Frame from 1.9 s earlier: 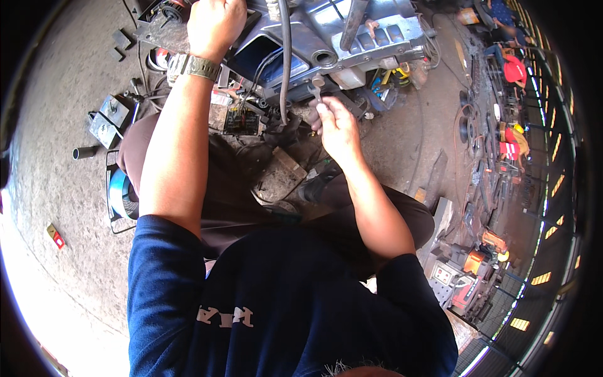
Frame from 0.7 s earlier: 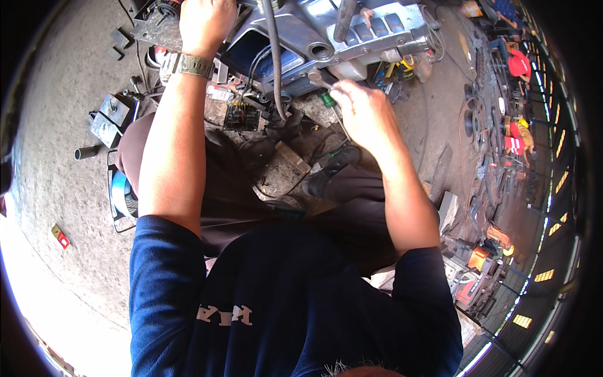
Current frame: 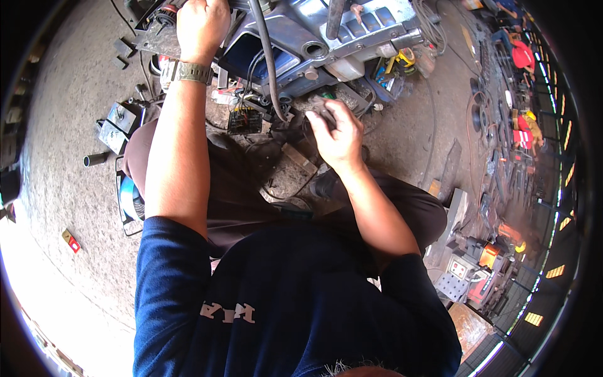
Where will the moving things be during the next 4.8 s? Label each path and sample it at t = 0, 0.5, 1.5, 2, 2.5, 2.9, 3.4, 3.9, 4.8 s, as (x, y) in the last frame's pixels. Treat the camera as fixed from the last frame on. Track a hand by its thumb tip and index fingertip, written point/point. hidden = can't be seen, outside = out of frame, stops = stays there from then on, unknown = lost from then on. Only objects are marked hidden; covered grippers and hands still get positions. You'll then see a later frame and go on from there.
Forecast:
grey metal machine housing with black hose: (309, 31) (313, 29) (315, 28) (316, 26) (317, 25) (317, 25) (315, 26) (269, 26) (196, 38)
short silver open-end wrench: (323, 113) (301, 105) (337, 87) (358, 75) (389, 63) (393, 67) (397, 64) (371, 107) (335, 97)
left hand: outside outside outside outside/(214, 6) outside/(214, 8) outside/(214, 2) outside/(214, 9) (177, 14)/(182, 9) (147, 49)/(143, 40)
right hand: (310, 113)/(318, 101) (305, 99)/(296, 78) (334, 74)/(334, 56) (352, 55)/(360, 47) (379, 38)/(393, 33) (388, 47)/(395, 32) (387, 40)/(391, 28) (373, 117)/(366, 112) (370, 45)/(362, 39)

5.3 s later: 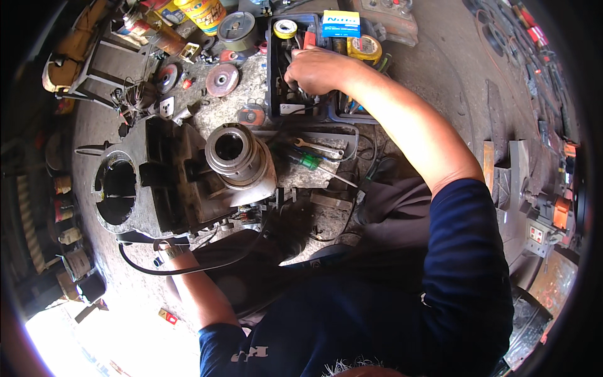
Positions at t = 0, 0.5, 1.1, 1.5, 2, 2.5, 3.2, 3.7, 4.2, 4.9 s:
grey metal machine housing with black hose: (174, 179) (179, 172) (176, 166) (174, 165) (176, 159) (174, 159) (179, 162) (188, 157) (211, 141) (227, 129)
red-handled tool: (310, 40) (310, 40) (310, 40) (310, 40) (310, 40) (310, 40) (310, 40) (309, 70) hidden hidden
left hand: (152, 210)/(150, 202) (154, 215)/(154, 208) (151, 210)/(153, 204) (150, 211)/(153, 204) (142, 202)/(146, 197) (141, 202)/(147, 198) (134, 203)/(142, 199) (145, 197)/(149, 192) (148, 185)/(138, 178) (148, 176)/(138, 165)
right hand: (308, 84)/(296, 85) (295, 72)/(294, 75) (303, 70)/(296, 76) (303, 66)/(293, 67) (299, 70)/(288, 74) (293, 70)/(288, 68) (291, 85)/(282, 86) (296, 51)/(284, 51) (282, 60)/(286, 59) (292, 52)/(284, 44)

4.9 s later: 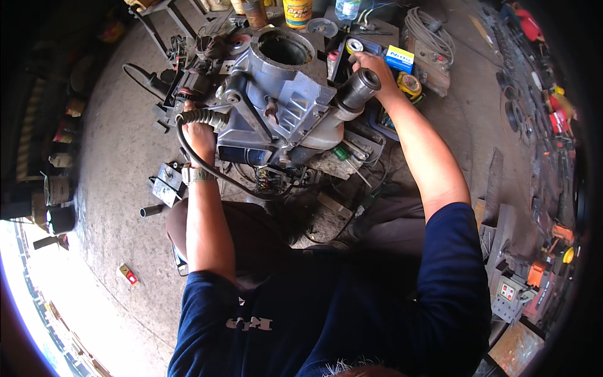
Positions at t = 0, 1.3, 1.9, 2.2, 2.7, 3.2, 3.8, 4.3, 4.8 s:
grey metal machine housing with black hose: (283, 104) (253, 107) (231, 119) (240, 115) (241, 115) (243, 114) (250, 113) (282, 108) (291, 100)
red-handled tool: hidden (366, 78) (350, 74) (353, 69) stops
long dark steel wrench: hidden hidden hidden hidden hidden (353, 84) (347, 78) (353, 75) (360, 70)
left hand: (195, 113)/(190, 98) (183, 119)/(179, 110) (182, 133)/(182, 130) (188, 132)/(182, 126) (185, 133)/(171, 123) (184, 132)/(173, 121) (187, 128)/(175, 116) (189, 109)/(201, 112) (195, 104)/(206, 107)
right hand: (355, 66)/(350, 59) (375, 61)/(372, 57) (358, 72)/(357, 78) (365, 73)/(363, 75) (364, 61)/(365, 70) (359, 65)/(358, 71) (368, 79)/(365, 77) (357, 79)/(359, 77) (381, 58)/(388, 56)

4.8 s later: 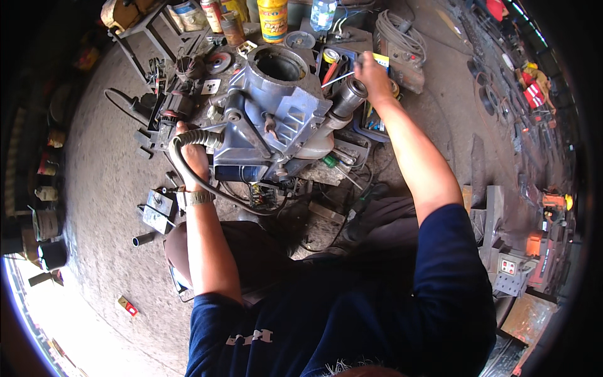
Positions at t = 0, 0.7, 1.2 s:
long dark steel wrench: (338, 79) (345, 167) (327, 173)
left hand: (183, 126)/(193, 128) (186, 115)/(195, 124) (192, 117)/(199, 124)
right hand: (357, 65)/(364, 62) (362, 211)/(369, 208) (338, 217)/(342, 216)

